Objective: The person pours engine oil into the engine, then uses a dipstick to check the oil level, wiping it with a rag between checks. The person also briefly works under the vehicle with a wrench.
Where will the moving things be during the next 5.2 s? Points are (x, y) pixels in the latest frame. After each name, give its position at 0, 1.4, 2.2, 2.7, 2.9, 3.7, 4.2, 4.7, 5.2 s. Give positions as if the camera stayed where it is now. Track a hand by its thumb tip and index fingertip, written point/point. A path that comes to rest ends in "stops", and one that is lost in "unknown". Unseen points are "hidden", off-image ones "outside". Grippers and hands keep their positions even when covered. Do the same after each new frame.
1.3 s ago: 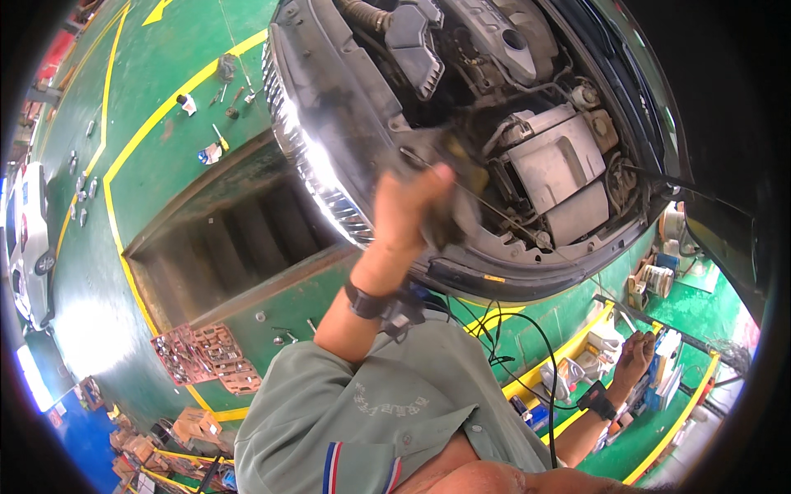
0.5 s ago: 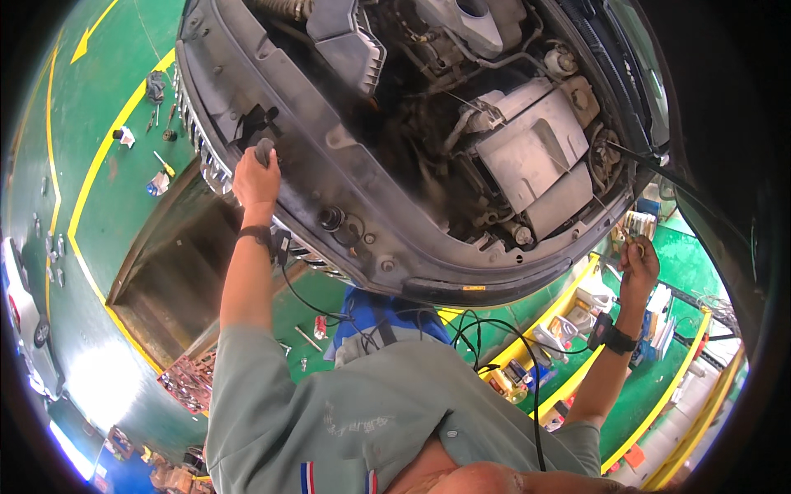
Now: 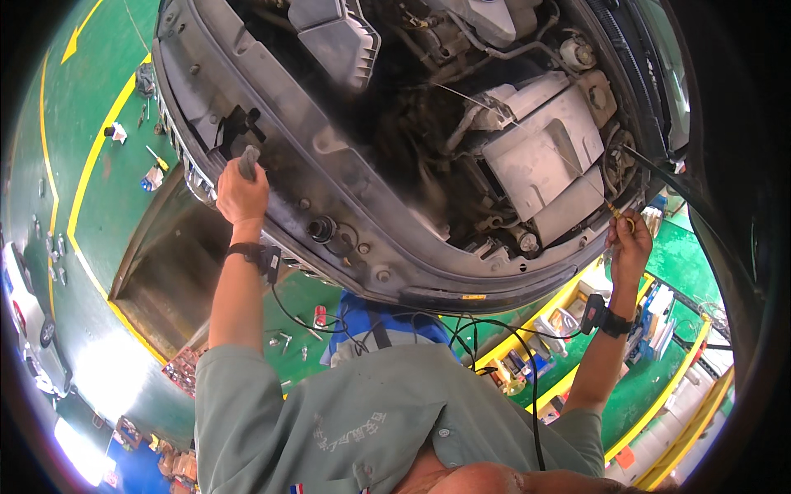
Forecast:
oil dipstick with yellow handle: (538, 133) (525, 126) (507, 97) (485, 88) (476, 84) (439, 71) (593, 182) (328, 417) (294, 427)
right hand: (622, 217)/(622, 212) (613, 195)/(613, 190) (578, 137)/(577, 131) (398, 67)/(408, 58) (396, 81)/(404, 62) (465, 68)/(465, 68) (695, 327)/(689, 312) (665, 422)/(663, 406) outside/(576, 493)

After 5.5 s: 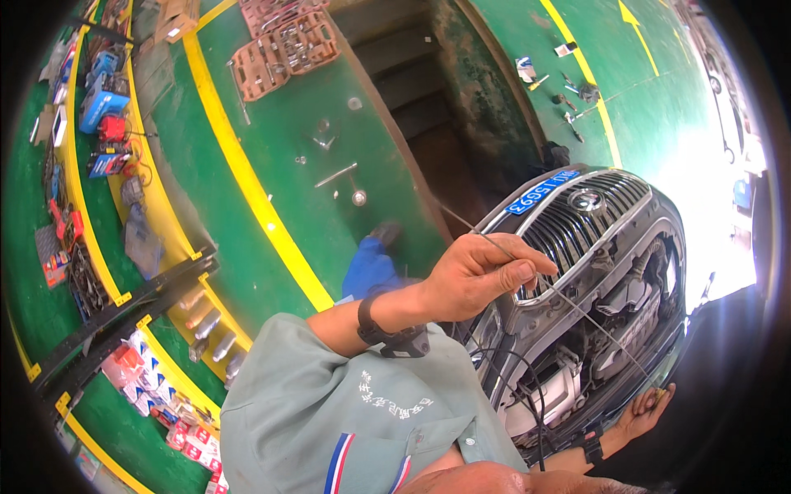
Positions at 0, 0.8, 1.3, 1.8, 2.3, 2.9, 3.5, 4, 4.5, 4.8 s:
oil dipstick with yellow handle: (551, 288) (513, 274) (511, 279) (514, 288) (529, 304) (535, 319) (533, 317) (535, 339) (537, 408) (559, 402)
left hand: (531, 272)/(546, 275) (448, 289)/(472, 280) (441, 296)/(460, 287) (455, 305)/(474, 297) (497, 317)/(516, 308) (523, 329)/(542, 322) (520, 326)/(539, 323) (554, 336)/(563, 333) (589, 351)/(586, 346) (590, 272)/(598, 256)
right hand: (666, 396)/(672, 380) (696, 319)/(688, 306) (699, 322)/(691, 309) (691, 335)/(683, 321) (674, 371)/(672, 356) (655, 407)/(662, 392) (656, 408)/(661, 400) (619, 442)/(623, 432) outside (514, 487)/(517, 484)

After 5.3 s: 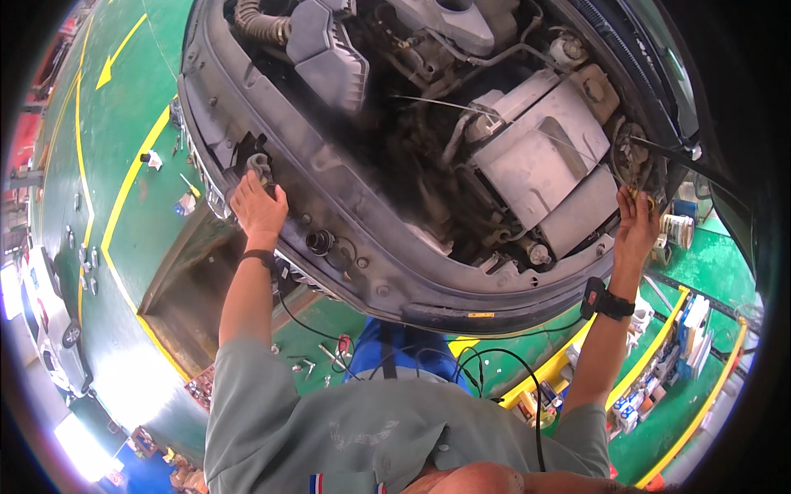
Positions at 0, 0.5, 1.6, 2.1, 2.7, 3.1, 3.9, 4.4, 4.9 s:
oil dipstick with yellow handle: (525, 125) (512, 118) (514, 116) (497, 101) hidden hidden hidden hidden (379, 89)
right hand: (641, 195)/(637, 191) (611, 169)/(607, 167) (616, 165)/(612, 163) (597, 136)/(592, 137) (392, 96)/(398, 96) (414, 104)/(406, 100) (395, 99)/(403, 88) (327, 261)/(328, 230) (325, 241)/(320, 209)

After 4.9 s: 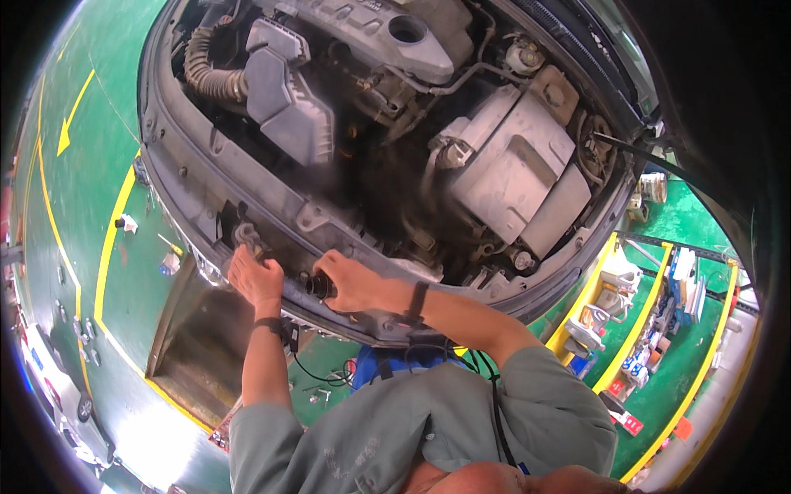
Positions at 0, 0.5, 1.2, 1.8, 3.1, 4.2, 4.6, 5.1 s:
dirty grey rag: (250, 238) (250, 238) (250, 238) (250, 238) (250, 238) (250, 238) (337, 268) (375, 343)
black oil filler cap: (321, 285) (406, 27) stops
left hand: (264, 260)/(243, 244) (266, 264)/(245, 246) (266, 267)/(245, 249) (268, 266)/(248, 248) (270, 266)/(248, 248) (255, 249)/(249, 239) (333, 254)/(325, 246) (344, 337)/(331, 320)
right hand: (328, 295)/(317, 266) (417, 29)/(421, 11) (409, 35)/(404, 27) (419, 40)/(412, 27) (405, 30)/(423, 34) (536, 302)/(535, 292) (597, 353)/(589, 343) (592, 332)/(583, 325)

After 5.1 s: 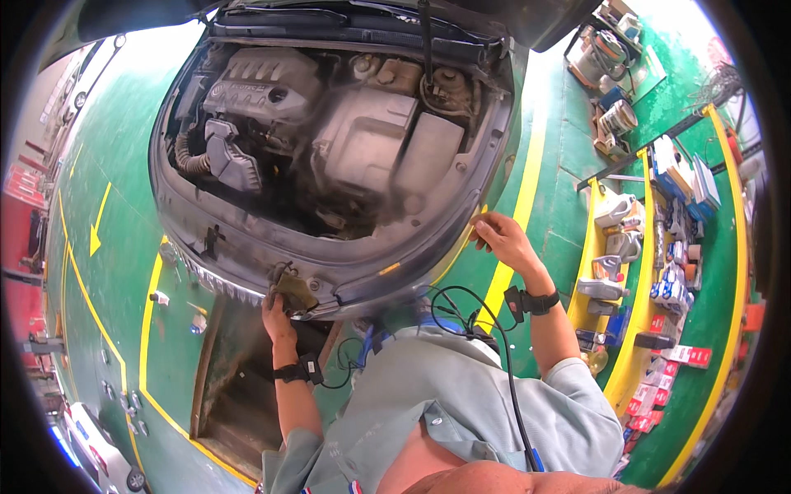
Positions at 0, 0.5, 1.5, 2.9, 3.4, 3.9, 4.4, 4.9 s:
dirty grey rag: (292, 289) (248, 291) (267, 309) (263, 315) (271, 301) (261, 266) (342, 265) (347, 263)
left hand: (276, 293)/(272, 287) (244, 294)/(237, 294) (272, 309)/(252, 309) (269, 303)/(252, 296) (273, 295)/(255, 295) (267, 269)/(259, 269) (347, 277)/(336, 268) (326, 357)/(311, 345)
right hand: (479, 223)/(473, 223) (457, 176)/(456, 180) (401, 132)/(404, 116) (398, 134)/(399, 118) (399, 135)/(405, 118) (390, 121)/(399, 110) (356, 264)/(335, 234) (353, 250)/(352, 228)

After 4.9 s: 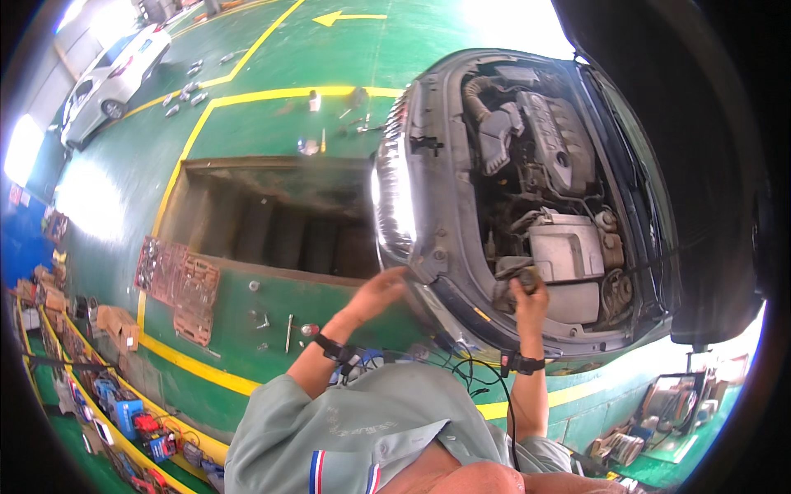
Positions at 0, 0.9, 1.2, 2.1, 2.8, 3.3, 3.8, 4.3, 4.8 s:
dirty grey rag: (517, 282) (241, 295) (195, 318) hidden hidden hidden hidden hidden hidden
black oil filler cap: (562, 159) (562, 159) (562, 159) (562, 159) (562, 159) (562, 159) (562, 159) (565, 173) (569, 178)
left hand: (399, 291)/(401, 272) (291, 441)/(296, 443) (275, 433)/(277, 443) (268, 302)/(265, 307) (283, 286)/(274, 286) (427, 192)/(419, 188) (430, 184)/(425, 184) stops
right hand: (511, 281)/(522, 273) (256, 300)/(263, 294) (248, 296)/(254, 296) (539, 392)/(536, 384) (577, 325)/(565, 325) (581, 214)/(575, 230) (565, 168)/(571, 179) (563, 168)/(568, 178) (500, 198)/(500, 204)

